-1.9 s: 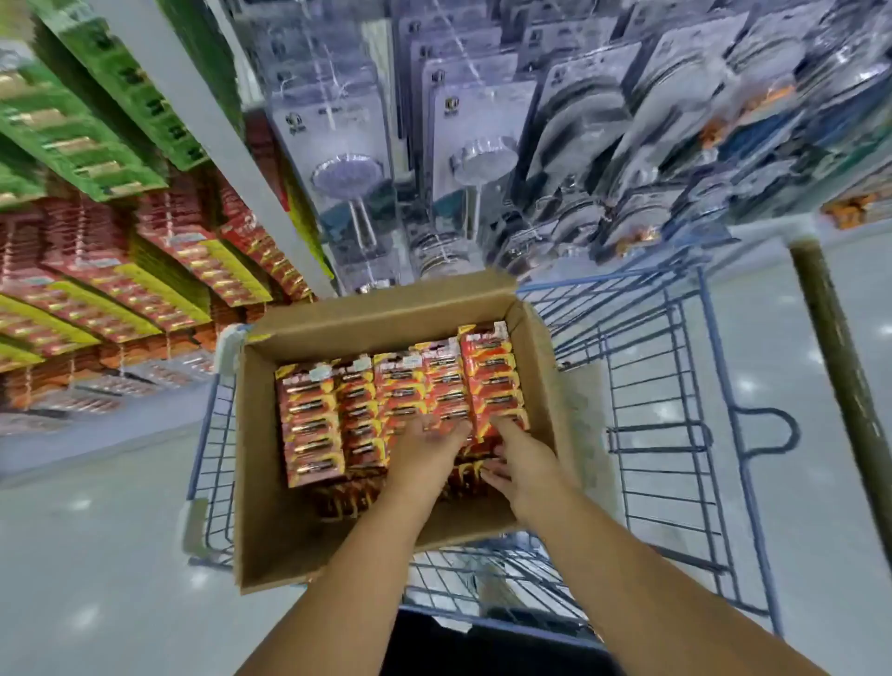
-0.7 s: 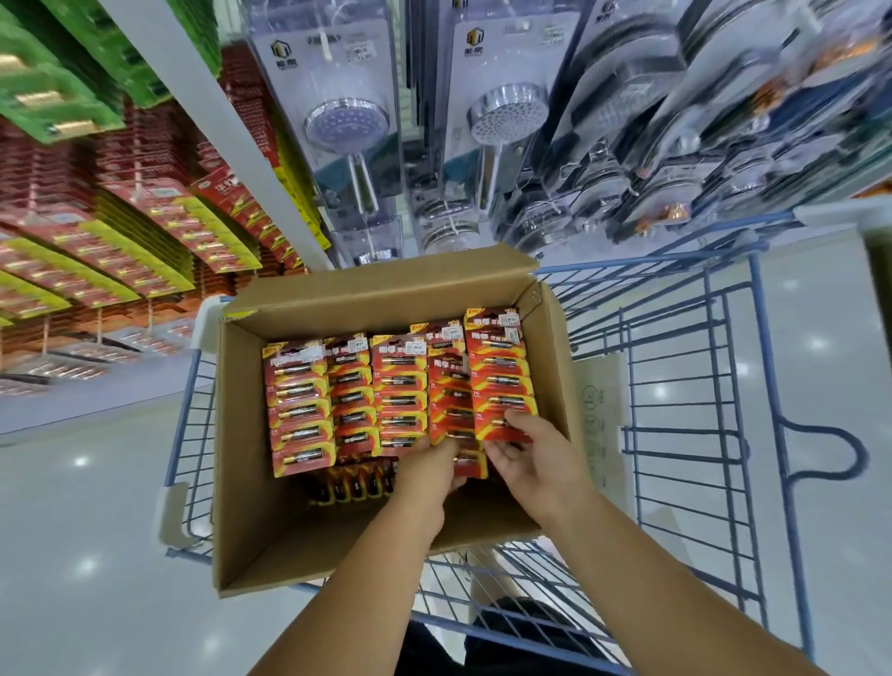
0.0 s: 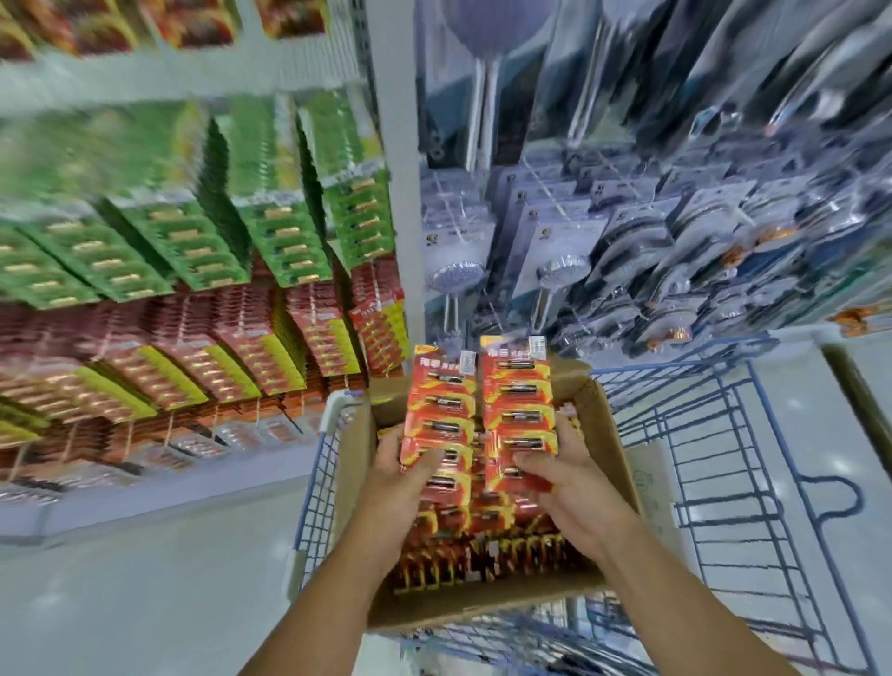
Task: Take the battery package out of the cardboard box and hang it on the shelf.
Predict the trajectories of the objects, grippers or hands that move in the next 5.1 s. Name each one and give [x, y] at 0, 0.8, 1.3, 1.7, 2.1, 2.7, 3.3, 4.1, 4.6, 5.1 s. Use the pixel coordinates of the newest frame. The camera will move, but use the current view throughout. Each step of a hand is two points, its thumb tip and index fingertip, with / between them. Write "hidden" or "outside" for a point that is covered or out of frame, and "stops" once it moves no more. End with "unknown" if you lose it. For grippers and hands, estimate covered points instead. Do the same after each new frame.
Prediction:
red and yellow battery pack: [439, 425] [158, 234] outside [111, 8] [133, 6] outside outside stops
red and yellow battery pack: [517, 414] [308, 189] [268, 15] [282, 17] outside outside outside stops
left hand: [440, 446]/[425, 421] [107, 216]/[103, 203] outside outside outside outside [158, 8]/[132, 17] [432, 350]/[402, 334] [529, 461]/[504, 444] [523, 482]/[516, 456]
right hand: [507, 458]/[515, 414] [293, 163]/[306, 157] outside [270, 4]/[286, 2] outside outside outside/[320, 23] [528, 377]/[544, 367] [575, 476]/[586, 482] [556, 467]/[578, 459]

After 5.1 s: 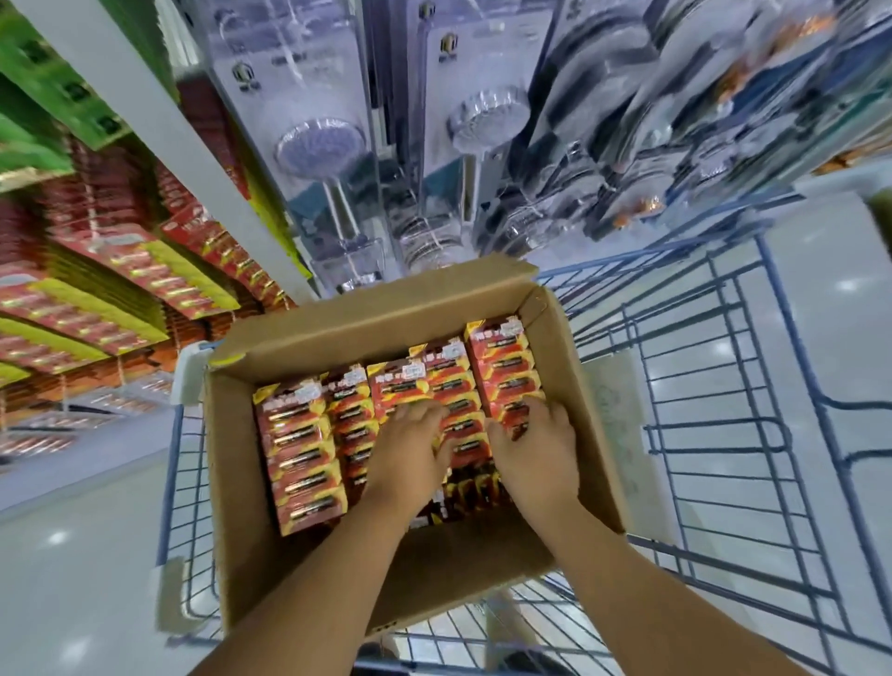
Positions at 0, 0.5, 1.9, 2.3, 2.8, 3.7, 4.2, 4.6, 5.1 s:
red and yellow battery pack: [404, 407] [399, 415] [453, 428] [456, 436] [181, 361] hidden hidden hidden hidden
red and yellow battery pack: [505, 374] [503, 377] [504, 412] [506, 411] [348, 345] hidden hidden hidden hidden
left hand: [456, 434]/[447, 399] [439, 444]/[439, 408] [468, 459]/[451, 426] [466, 468]/[445, 447] [178, 426]/[143, 383] unknown
right hand: [495, 412]/[525, 395] [490, 412]/[537, 385] [471, 428]/[512, 399] [500, 414]/[512, 407] [323, 410]/[348, 350] unknown

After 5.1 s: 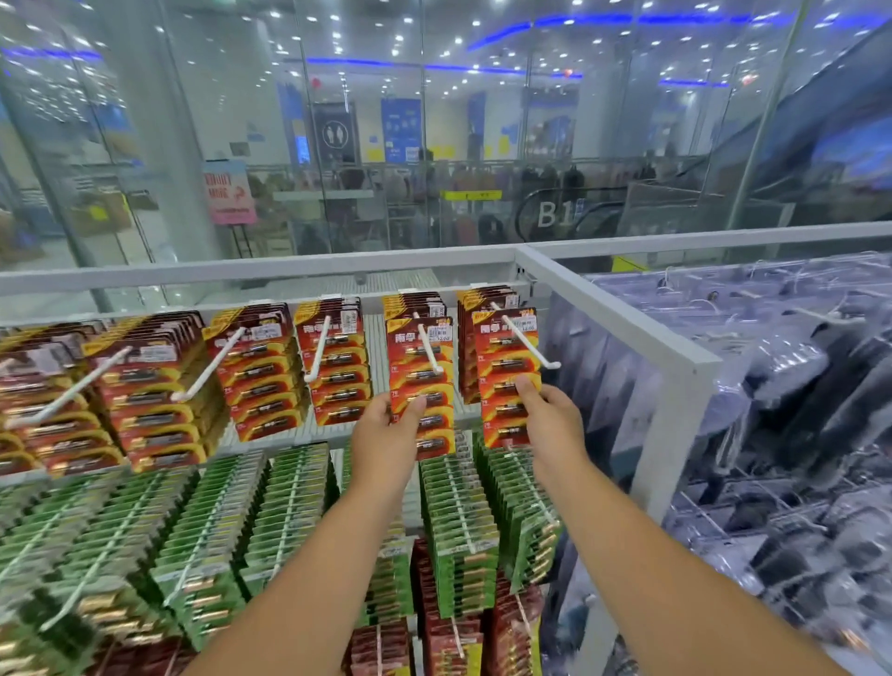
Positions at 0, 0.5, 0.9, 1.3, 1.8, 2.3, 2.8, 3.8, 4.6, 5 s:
red and yellow battery pack: [421, 387] [419, 364] stops
red and yellow battery pack: [507, 378] [491, 352] stops
red and yellow battery pack: hidden hidden hidden hidden outside outside outside outside outside [3, 572]
left hand: [421, 392]/[418, 391] [417, 380]/[408, 392] [420, 435]/[393, 433] [502, 562]/[462, 544] outside outside outside outside outside outside
right hand: [520, 375]/[513, 384] [503, 359]/[497, 367] [498, 406]/[519, 413] [559, 579]/[568, 550] outside outside outside outside outside outside

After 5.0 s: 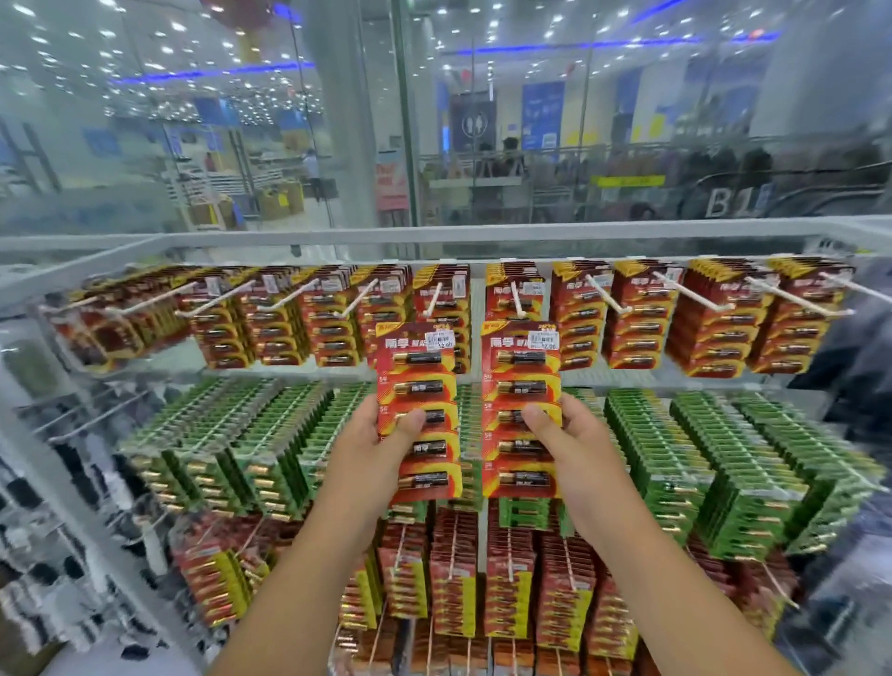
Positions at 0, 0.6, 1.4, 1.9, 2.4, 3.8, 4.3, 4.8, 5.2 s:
red and yellow battery pack: [418, 411] [428, 382] [443, 332] [443, 315] stops
red and yellow battery pack: [521, 408] [518, 383] [512, 333] [513, 316] stops
left hand: [418, 403]/[421, 388] [430, 373]/[430, 363] [447, 339]/[423, 331] [443, 379]/[414, 363] [640, 556]/[595, 520] outside outside outside outside
right hand: [525, 399]/[516, 389] [520, 376]/[518, 372] [515, 338]/[527, 343] [528, 385]/[556, 384] [776, 612]/[798, 592] outside outside outside outside

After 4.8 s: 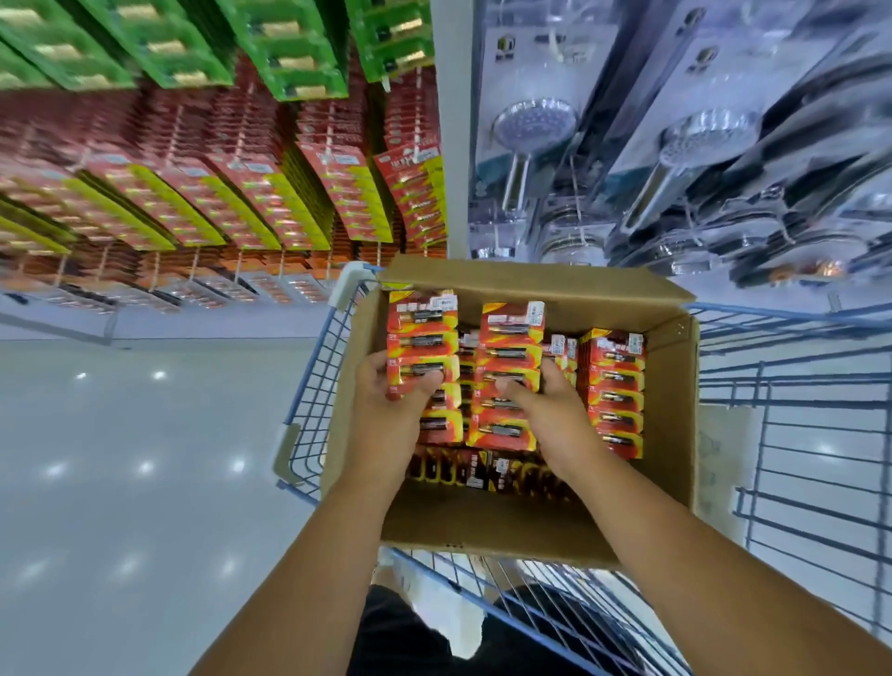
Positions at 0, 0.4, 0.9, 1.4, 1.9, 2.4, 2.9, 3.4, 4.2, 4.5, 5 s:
red and yellow battery pack: [424, 367] [142, 335] hidden hidden hidden hidden hidden hidden hidden hidden hidden
red and yellow battery pack: [507, 376] [326, 302] outside hidden hidden outside outside outside outside stops
left hand: [432, 367]/[401, 349] [181, 333]/[152, 290] outside unknown
right hand: [496, 376]/[504, 354] [310, 310]/[314, 279] outside unknown

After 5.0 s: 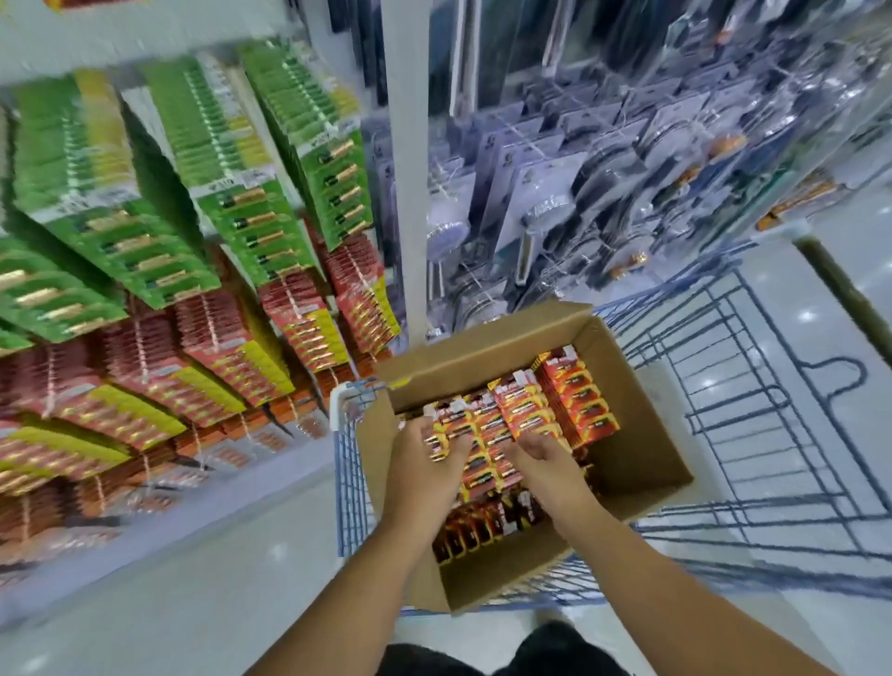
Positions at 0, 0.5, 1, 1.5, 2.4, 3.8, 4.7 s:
red and yellow battery pack: [425, 453] [425, 453] [430, 456] [446, 452] [198, 492] outside outside
red and yellow battery pack: [464, 446] [464, 446] [470, 445] [488, 440] [340, 404] outside outside
left hand: [465, 427]/[433, 413] [463, 465]/[431, 468] [465, 475]/[420, 494] [460, 468]/[446, 458] [210, 548]/[152, 514] unknown
right hand: [500, 441]/[510, 444] [483, 465]/[482, 476] [489, 470]/[494, 471] [512, 463]/[495, 429] [336, 433]/[321, 396] unknown

